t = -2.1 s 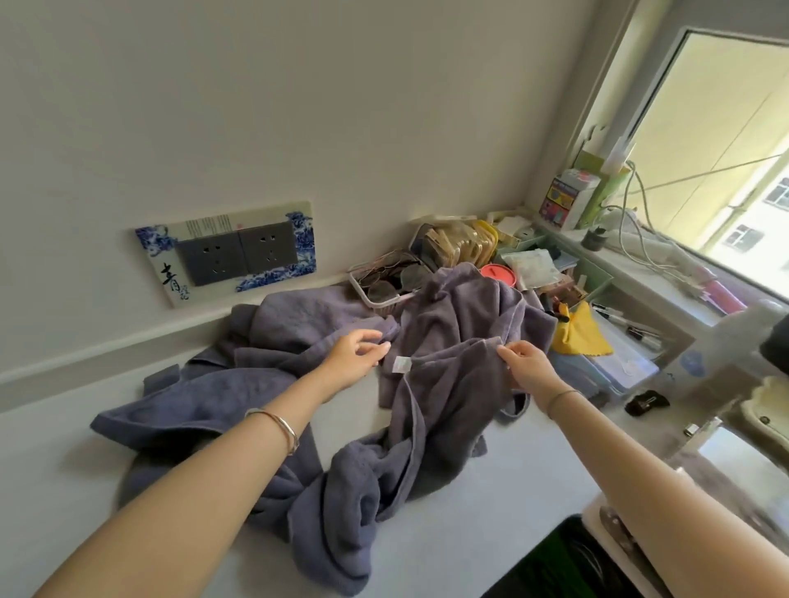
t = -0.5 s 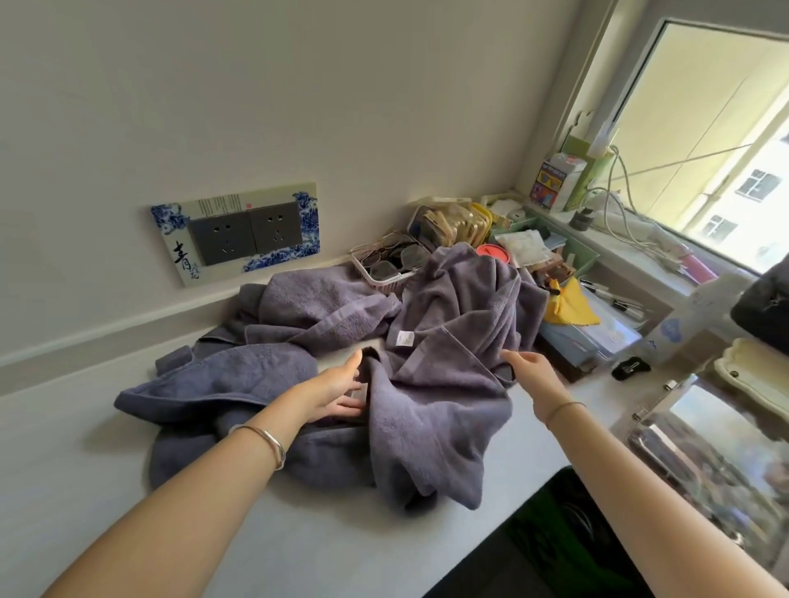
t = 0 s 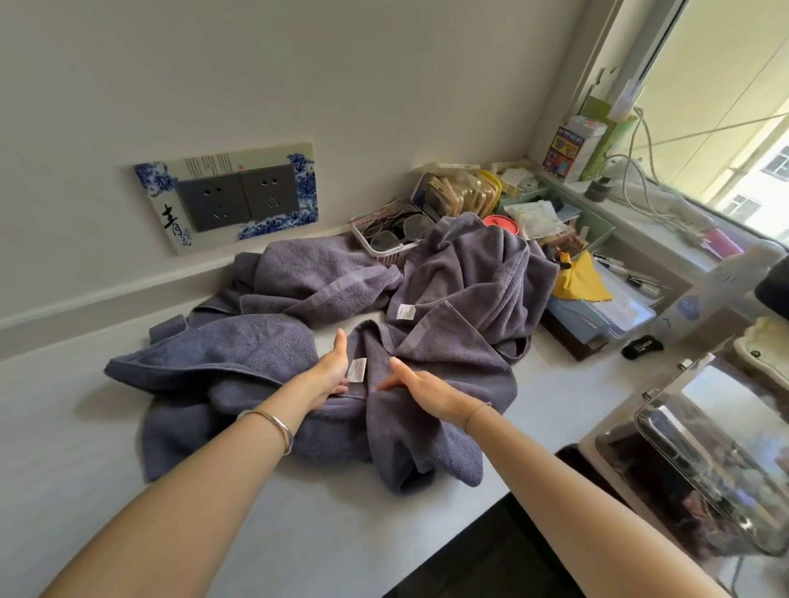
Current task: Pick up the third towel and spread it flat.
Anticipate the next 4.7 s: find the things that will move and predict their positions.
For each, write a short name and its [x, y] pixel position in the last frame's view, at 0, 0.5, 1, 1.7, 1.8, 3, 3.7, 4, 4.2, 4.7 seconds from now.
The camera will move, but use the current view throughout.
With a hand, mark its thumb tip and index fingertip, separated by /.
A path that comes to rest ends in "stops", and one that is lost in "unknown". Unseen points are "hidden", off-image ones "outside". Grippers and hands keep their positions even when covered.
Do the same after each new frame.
purple-gray towel: [345, 425] [347, 437] [379, 428] [371, 203] [382, 230] [390, 355] [354, 383] [322, 410] [259, 465] [224, 429]
left hand: [339, 329]/[342, 353] [344, 354]/[364, 384] [328, 258]/[344, 293] outside outside [353, 278]/[347, 262] [204, 448]/[166, 421] [118, 512]/[109, 497] [56, 519]/[109, 497] [42, 461]/[32, 430]
right hand: [390, 353]/[372, 392] [383, 345]/[375, 375] [403, 254]/[392, 274] outside outside [514, 267]/[527, 251] [227, 495]/[231, 437] [241, 479]/[262, 459] [224, 450]/[258, 442] [215, 417]/[227, 404]

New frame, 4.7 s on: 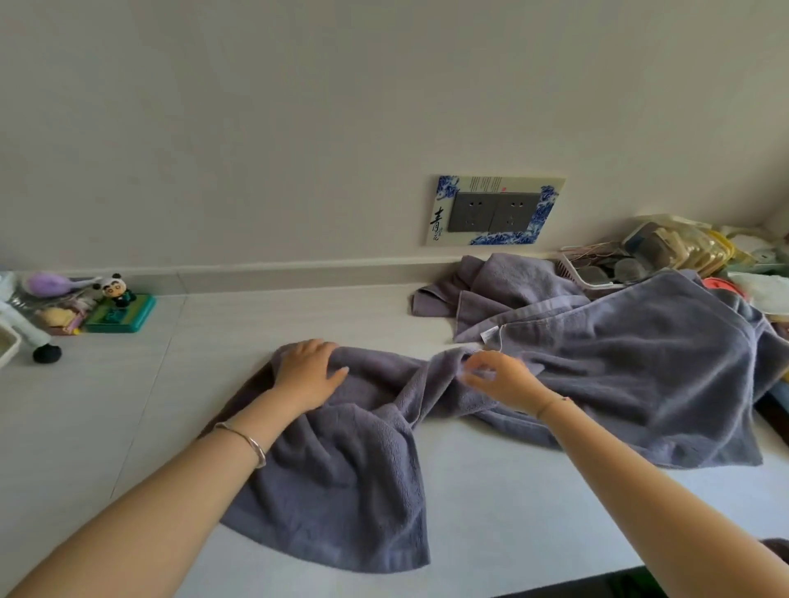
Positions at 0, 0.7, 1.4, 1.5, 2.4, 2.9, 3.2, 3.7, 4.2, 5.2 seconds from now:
purple-gray towel: [462, 388] [431, 419] [427, 434] [418, 433] [437, 466] [447, 452] [446, 451] [429, 449] [442, 423] [351, 408]
left hand: [348, 365]/[337, 342] [354, 459]/[367, 447] [340, 495]/[347, 416] [321, 505]/[330, 441] [274, 427]/[257, 408] [333, 408]/[324, 413] [273, 393]/[269, 381] [289, 379]/[277, 349] [308, 353]/[312, 344] [103, 445]/[104, 440]
right hand: [459, 377]/[462, 370] [433, 457]/[425, 426] [372, 511]/[381, 468] [347, 516]/[368, 481] [372, 411]/[372, 402] [349, 449]/[346, 416] [333, 435]/[322, 423] [401, 390]/[414, 377] [391, 340]/[397, 334] [216, 409]/[220, 392]

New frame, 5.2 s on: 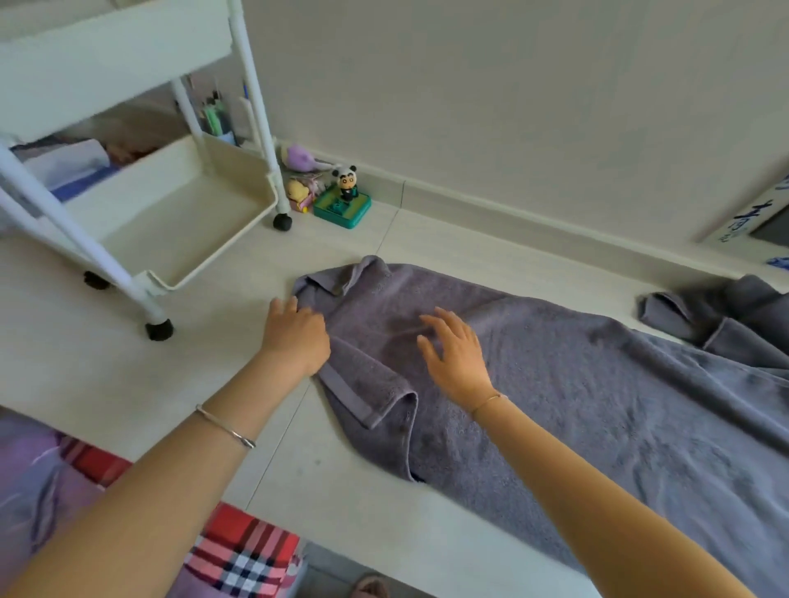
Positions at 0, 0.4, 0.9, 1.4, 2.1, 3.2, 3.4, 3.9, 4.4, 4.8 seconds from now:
purple-gray towel: [567, 401] [522, 390] [477, 379] [488, 401] [561, 446] [573, 433] [585, 432] [662, 464] [764, 493] [758, 491]
left hand: [321, 325]/[317, 320] [300, 320]/[304, 307] [313, 337]/[302, 302] [336, 385]/[325, 370] [386, 379]/[387, 343] [556, 458]/[550, 416] [618, 476]/[611, 428] outside/[787, 489] outside outside
right hand: [420, 336]/[421, 319] [325, 361]/[311, 371] [330, 289]/[336, 266] [365, 361]/[369, 334] [403, 420]/[413, 377] [627, 494]/[625, 451] [723, 547]/[720, 499] outside outside outside

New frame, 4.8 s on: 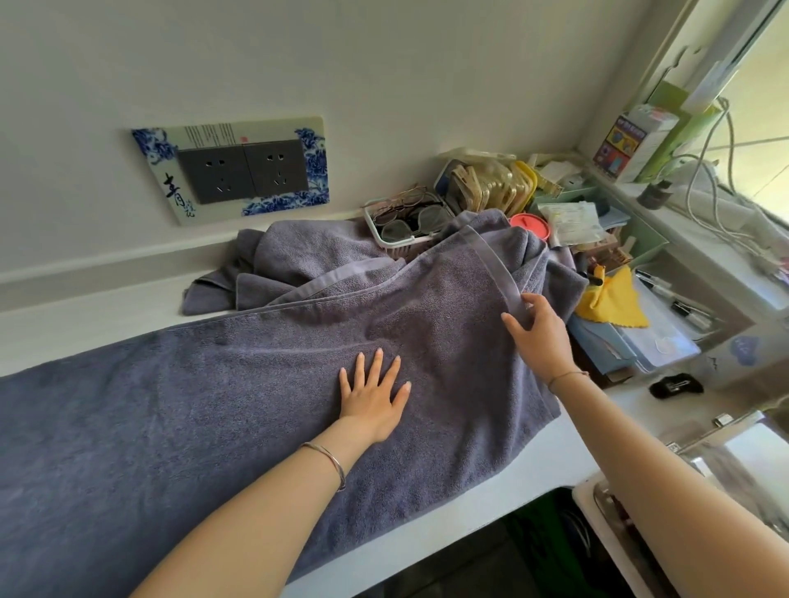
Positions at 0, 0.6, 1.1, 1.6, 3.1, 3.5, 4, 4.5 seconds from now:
purple-gray towel: [277, 413] [61, 487] outside outside outside outside outside outside
left hand: [406, 382]/[396, 352] [260, 401]/[244, 374] outside outside outside outside outside outside
right hand: [504, 314]/[522, 295] [302, 336]/[284, 291] outside [133, 511]/[153, 455] outside outside outside outside

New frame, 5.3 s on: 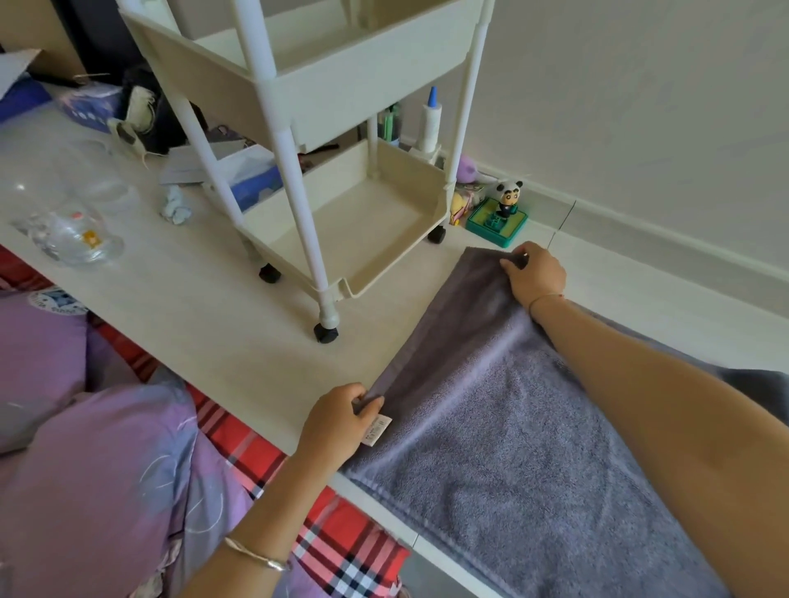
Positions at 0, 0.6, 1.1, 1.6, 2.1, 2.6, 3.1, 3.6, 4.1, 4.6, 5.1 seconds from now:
purple-gray towel: [542, 444] [599, 459] [599, 463] [596, 466] [595, 482] [601, 479] [587, 456] [583, 462] [569, 446] [565, 446] [574, 455]
left hand: [381, 393]/[362, 415] [457, 429]/[453, 395] [457, 423]/[456, 379] [468, 446]/[469, 399] [481, 475]/[486, 442] [495, 479]/[488, 441] [540, 368]/[526, 331] [539, 375]/[526, 332] [563, 373]/[533, 330] [682, 440]/[659, 397] [695, 445]/[666, 391]
right hand: [507, 258]/[513, 256] [498, 427]/[505, 413] [523, 513]/[540, 519] [553, 488]/[570, 503] outside/[512, 567] outside [656, 388]/[656, 372] [622, 337]/[631, 335] [717, 332]/[722, 326] outside/[781, 433] [782, 380]/outside

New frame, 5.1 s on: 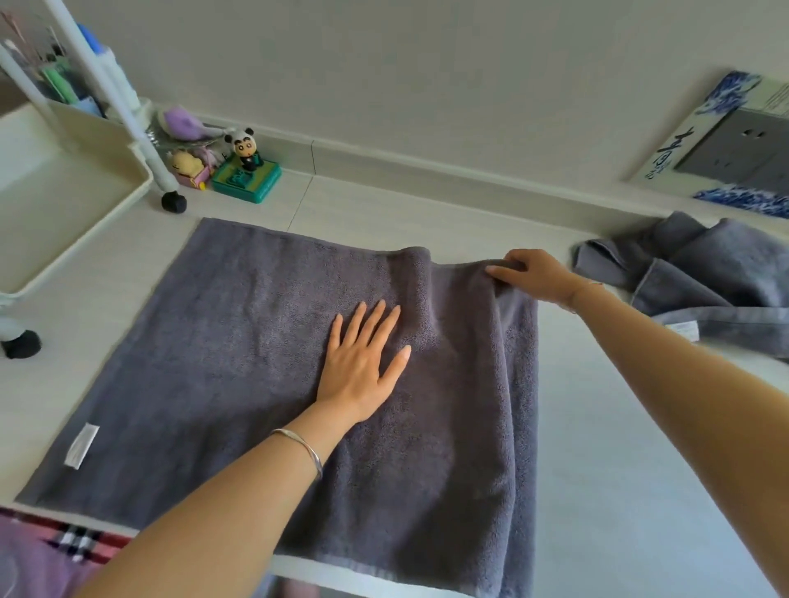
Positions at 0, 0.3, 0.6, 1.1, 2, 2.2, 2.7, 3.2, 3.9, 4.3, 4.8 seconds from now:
purple-gray towel: [327, 388] [336, 390] [347, 381] [337, 385] [317, 383] [306, 399] [298, 409] [301, 416] [332, 410] [345, 395] [335, 390]
left hand: [407, 347]/[396, 306] [409, 324]/[401, 290] [424, 281]/[419, 250] [421, 279]/[417, 249] [355, 381]/[367, 339] [418, 466]/[429, 403] [461, 565]/[489, 489] [457, 562]/[477, 479] [389, 453]/[392, 386] [311, 372]/[308, 331] [403, 401]/[410, 354]
right hand: [486, 269]/[511, 283] [514, 278]/[530, 291] [498, 280]/[532, 291] [523, 287]/[529, 278] [516, 460]/[522, 425] [564, 524]/[536, 484] outside/[503, 586] [508, 555]/[499, 552] [428, 458]/[446, 428] [506, 465]/[536, 427] [509, 403]/[535, 374]

